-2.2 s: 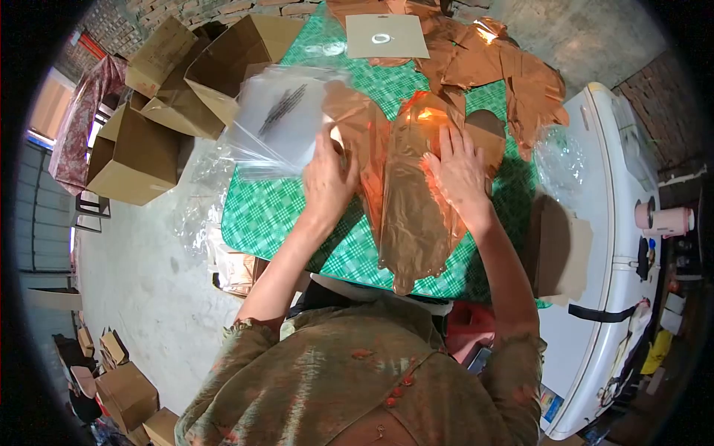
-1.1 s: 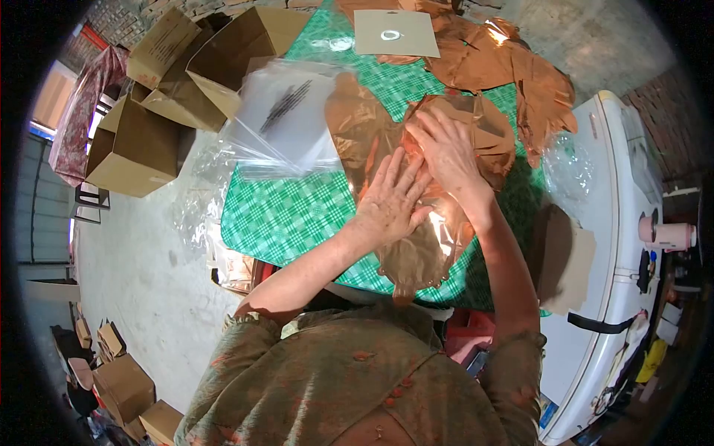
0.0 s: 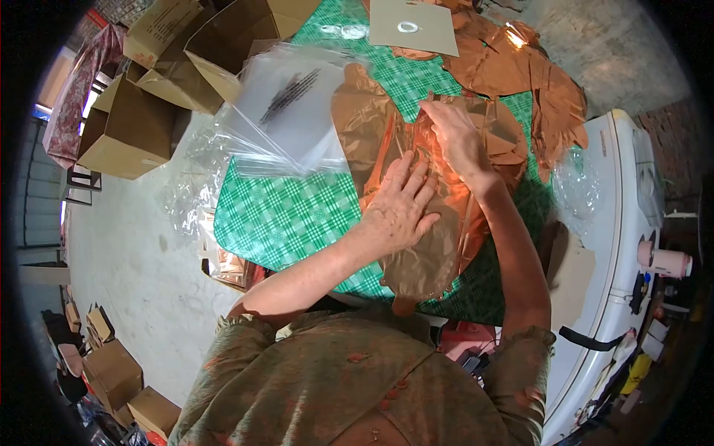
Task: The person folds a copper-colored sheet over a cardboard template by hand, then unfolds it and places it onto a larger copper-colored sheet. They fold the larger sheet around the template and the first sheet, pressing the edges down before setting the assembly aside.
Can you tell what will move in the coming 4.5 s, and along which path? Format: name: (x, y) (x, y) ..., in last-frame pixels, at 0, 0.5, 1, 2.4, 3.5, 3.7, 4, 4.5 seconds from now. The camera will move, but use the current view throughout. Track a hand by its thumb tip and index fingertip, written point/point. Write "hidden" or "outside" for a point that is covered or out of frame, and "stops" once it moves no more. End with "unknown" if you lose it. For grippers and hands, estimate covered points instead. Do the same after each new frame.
copper-colored foil sheet: (426, 184) (427, 184) (425, 190) (433, 201) stops
right hand: (434, 127)/(423, 108) (419, 137)/(422, 114) (439, 124)/(448, 101) (414, 305)/(411, 290) (421, 294)/(421, 285) (422, 293)/(422, 284) (418, 296)/(416, 284) (418, 299)/(410, 284)

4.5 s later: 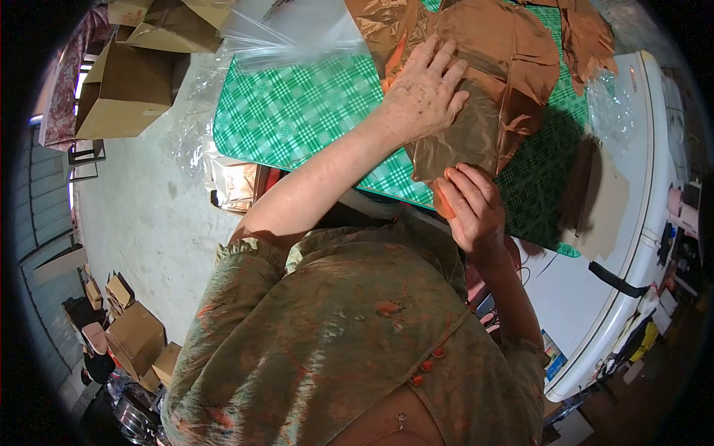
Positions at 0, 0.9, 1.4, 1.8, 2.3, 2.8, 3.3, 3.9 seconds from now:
copper-colored foil sheet: (463, 83) (462, 78) (461, 76) (462, 79) (461, 77) (455, 77) (481, 83) (474, 79)
right hand: (451, 202)/(443, 180) (458, 53)/(458, 31) (449, 19)/outside (459, 50)/(457, 23) (449, 53)/(452, 22) (443, 53)/(452, 20) (435, 67)/(441, 26) (444, 70)/(446, 38)

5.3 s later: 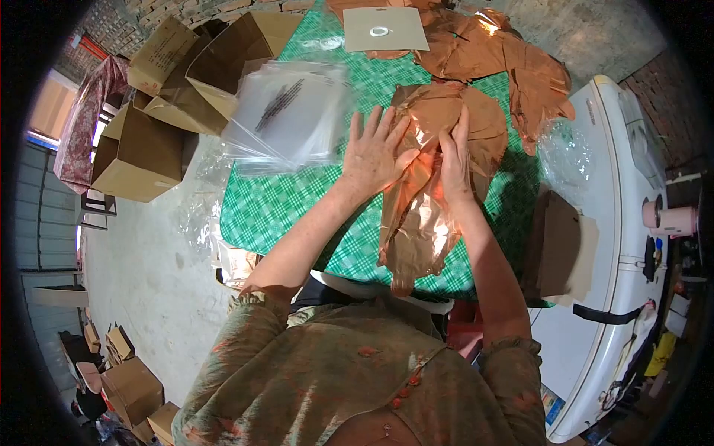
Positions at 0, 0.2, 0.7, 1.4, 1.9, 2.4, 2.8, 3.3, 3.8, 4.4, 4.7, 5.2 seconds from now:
left hand: (415, 154)/(406, 116) (416, 156)/(406, 116) (416, 155)/(405, 117) (415, 152)/(404, 117) (414, 152)/(404, 117) (415, 152)/(407, 117) (428, 151)/(420, 106) (439, 171)/(424, 124) (439, 175)/(427, 133) (437, 172)/(433, 135) (437, 174)/(435, 137) (431, 177)/(426, 146)
right hand: (444, 127)/(461, 106) (435, 133)/(456, 106) (452, 138)/(456, 107) (390, 240)/(386, 216) (386, 213)/(385, 194) (415, 114)/(414, 90) (416, 119)/(413, 91) (415, 115)/(412, 90) (448, 109)/(452, 83) (491, 134)/(509, 120) (492, 128)/(505, 133) (443, 87)/(443, 102)

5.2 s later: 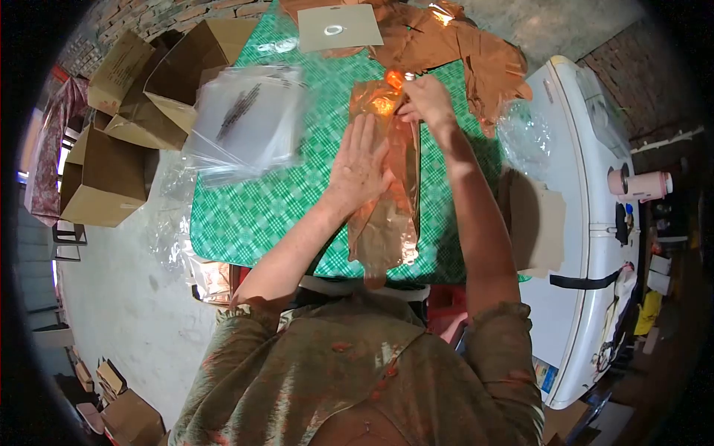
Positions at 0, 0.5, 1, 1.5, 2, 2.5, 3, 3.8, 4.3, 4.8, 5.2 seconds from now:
left hand: (393, 168)/(385, 138) (390, 168)/(383, 139) (390, 172)/(383, 129) (388, 166)/(387, 126) (388, 161)/(385, 124) (382, 159)/(374, 127) (383, 158)/(376, 124) (384, 156)/(373, 129) (385, 155)/(375, 131) (386, 156)/(372, 129) (394, 144)/(374, 104)
right hand: (399, 79)/(400, 94) (428, 138)/(430, 118) (410, 134)/(415, 111) (407, 160)/(411, 131) (405, 184)/(406, 152) (401, 193)/(398, 159) (402, 192)/(399, 162) (401, 192)/(396, 166) (403, 179)/(398, 149) (388, 185)/(390, 158) (386, 186)/(388, 155)

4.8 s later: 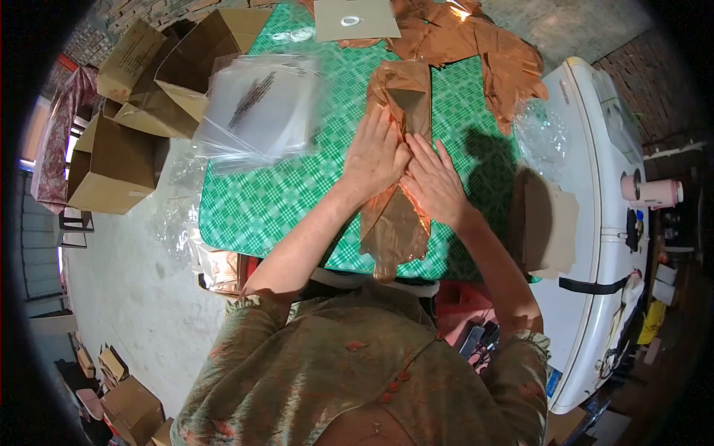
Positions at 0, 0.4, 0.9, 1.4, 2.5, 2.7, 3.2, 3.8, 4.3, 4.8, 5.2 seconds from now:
left hand: (402, 149)/(389, 121) (411, 137)/(393, 95) (423, 158)/(417, 124) (417, 157)/(417, 126) (417, 160)/(418, 128) unknown
right hand: (403, 179)/(406, 152) (402, 179)/(404, 148) (399, 179)/(402, 141) (410, 238)/(418, 197) (426, 102)/(426, 96) (429, 93)/(427, 86) (424, 89)/(417, 74) (417, 64)/(410, 52) (414, 97)/(408, 90) (427, 119)/(423, 114) (427, 88)/(427, 87)

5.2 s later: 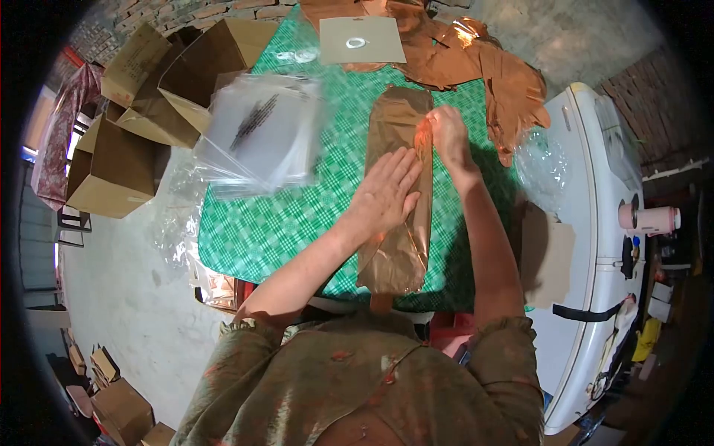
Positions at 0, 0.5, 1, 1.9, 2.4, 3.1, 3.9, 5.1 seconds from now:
copper-colored foil sheet: (397, 188) (395, 190) (397, 194) (396, 205) (397, 201) (397, 206) (398, 198) (385, 264)
left hand: (416, 195)/(419, 161) (415, 195)/(417, 162) (416, 193)/(419, 160) (417, 191)/(419, 160) (416, 193)/(420, 162) (417, 191)/(420, 160) (416, 192)/(418, 160) (402, 263)/(410, 228)
right hand: (430, 118)/(430, 116) (394, 121)/(390, 115) (416, 137)/(410, 126) (360, 290)/(359, 253) (400, 305)/(394, 290) (391, 314)/(396, 289) (425, 258)/(432, 237) (411, 289)/(404, 280)

